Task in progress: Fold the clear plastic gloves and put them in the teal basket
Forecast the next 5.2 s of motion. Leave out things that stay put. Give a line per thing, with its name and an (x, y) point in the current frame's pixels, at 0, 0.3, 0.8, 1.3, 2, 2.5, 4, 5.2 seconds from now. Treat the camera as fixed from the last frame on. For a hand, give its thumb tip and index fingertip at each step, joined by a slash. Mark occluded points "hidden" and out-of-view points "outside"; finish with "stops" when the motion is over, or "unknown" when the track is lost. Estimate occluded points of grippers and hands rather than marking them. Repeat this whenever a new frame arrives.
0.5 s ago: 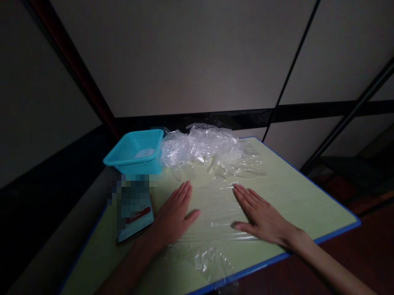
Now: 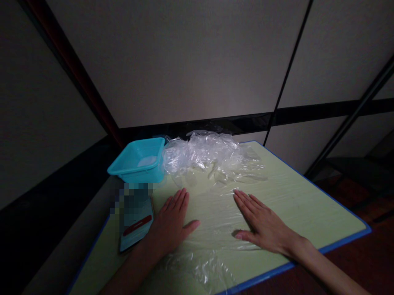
left hand: (196, 221)/(189, 196) (239, 217)/(229, 188) (241, 226)/(233, 197) (202, 225)/(199, 199) unknown
right hand: (237, 239)/(233, 197) (237, 237)/(233, 197) (239, 235)/(233, 199) (239, 236)/(234, 198) (221, 177)/(216, 182) (221, 185)/(215, 180) (219, 224)/(214, 191) (228, 226)/(222, 191)

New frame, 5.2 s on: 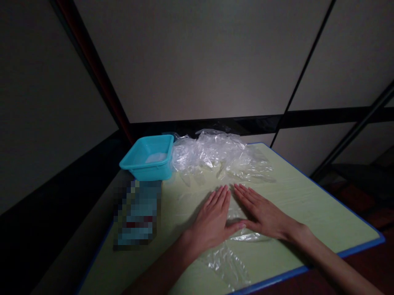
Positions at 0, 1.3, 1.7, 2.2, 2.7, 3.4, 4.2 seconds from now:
clear plastic glove: (219, 224) (219, 227) (218, 224) (218, 223) (219, 225) (216, 228) (228, 273)
left hand: (245, 225)/(231, 192) (207, 225)/(205, 194) (214, 237)/(210, 201) (228, 246)/(223, 204) (209, 244)/(208, 205) (198, 241)/(207, 215) (212, 291)/(232, 275)
right hand: (238, 226)/(232, 190) (219, 265)/(215, 211) (228, 272)/(225, 217) (228, 270)/(225, 218) (229, 271)/(226, 218) outside/(222, 276) outside

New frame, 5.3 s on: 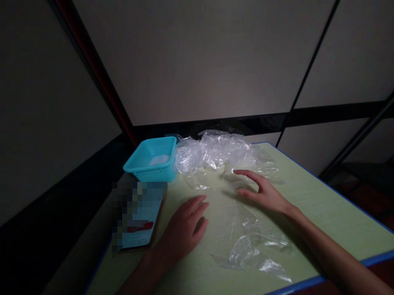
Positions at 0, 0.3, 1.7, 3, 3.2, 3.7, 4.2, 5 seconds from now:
clear plastic glove: (235, 232) (234, 233) (220, 229) (220, 234) (220, 234) (221, 233) (220, 232) (217, 222)
left hand: (203, 218)/(210, 206) (209, 234)/(217, 209) (189, 210)/(194, 206) (193, 211)/(200, 202) (191, 212)/(197, 209) (217, 230)/(218, 202) (212, 231)/(212, 205) (204, 217)/(201, 196)
right hand: (239, 192)/(234, 174) (240, 225)/(229, 183) (232, 204)/(224, 190) (229, 208)/(220, 187) (232, 215)/(220, 194) (219, 250)/(210, 204) (221, 248)/(213, 203) (222, 233)/(213, 195)

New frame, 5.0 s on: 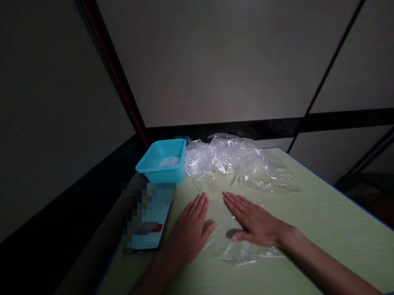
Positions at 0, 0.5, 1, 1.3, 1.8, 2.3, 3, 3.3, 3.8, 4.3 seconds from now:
clear plastic glove: (227, 229) (227, 227) (233, 228) (232, 225) (232, 226) (232, 228) (232, 227) (234, 229) (235, 233) (230, 230)
left hand: (213, 224)/(210, 201) (208, 217)/(204, 196) (229, 248)/(235, 251) (230, 258)/(235, 247) (230, 244)/(232, 250) (230, 243)/(233, 249) (229, 257)/(238, 232) (231, 267)/(242, 237) (224, 237)/(233, 228) (212, 224)/(210, 200)
right hand: (232, 243)/(223, 201) (237, 231)/(224, 203) (246, 253)/(234, 253) (243, 244)/(233, 233) (244, 246)/(233, 224) (253, 239)/(240, 217) (258, 225)/(250, 201) (257, 230)/(246, 209) (265, 237)/(256, 215) (239, 272)/(239, 221)

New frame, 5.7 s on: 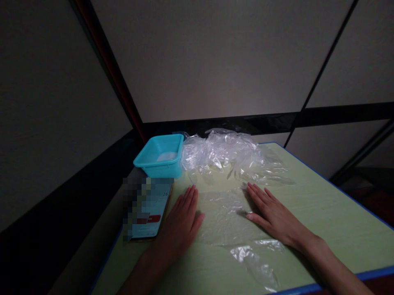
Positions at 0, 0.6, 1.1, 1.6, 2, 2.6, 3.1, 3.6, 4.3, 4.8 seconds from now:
clear plastic glove: (224, 219) (225, 218) (224, 217) (224, 218) (224, 218) (224, 216) (226, 218) (230, 226) (229, 225) (228, 222)
left hand: (202, 215)/(200, 192) (196, 230)/(200, 205) (194, 231)/(197, 205) (194, 230)/(198, 206) (192, 231)/(197, 207) (192, 228)/(196, 204) (197, 235)/(211, 226) (200, 238)/(213, 232) (211, 249)/(224, 230) (249, 294)/(250, 249)

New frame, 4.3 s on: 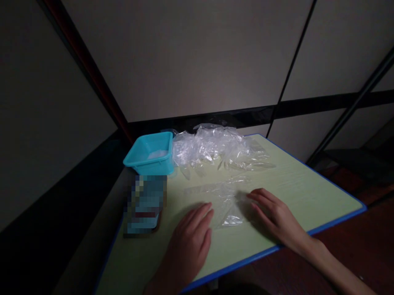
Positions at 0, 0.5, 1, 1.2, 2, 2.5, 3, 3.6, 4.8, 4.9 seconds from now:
clear plastic glove: (220, 206) (220, 205) (220, 204) (218, 205) (218, 204) (218, 204) (217, 203) (222, 208) (214, 219) (213, 218)
left hand: (206, 228)/(217, 211) (240, 257)/(239, 222) (238, 256)/(237, 233) (238, 256)/(238, 237) (242, 259)/(239, 231) (236, 260)/(238, 235) (199, 252)/(206, 227) (200, 239)/(210, 222) (252, 247)/(257, 240) (250, 248)/(253, 239)
right hand: (253, 203)/(243, 197) (243, 221)/(230, 200) (243, 221)/(230, 200) (244, 222)/(230, 200) (240, 225)/(227, 200) (240, 225)/(228, 200) (244, 220)/(231, 196) (233, 195)/(223, 180) (205, 214)/(188, 211) (210, 206)/(192, 202)

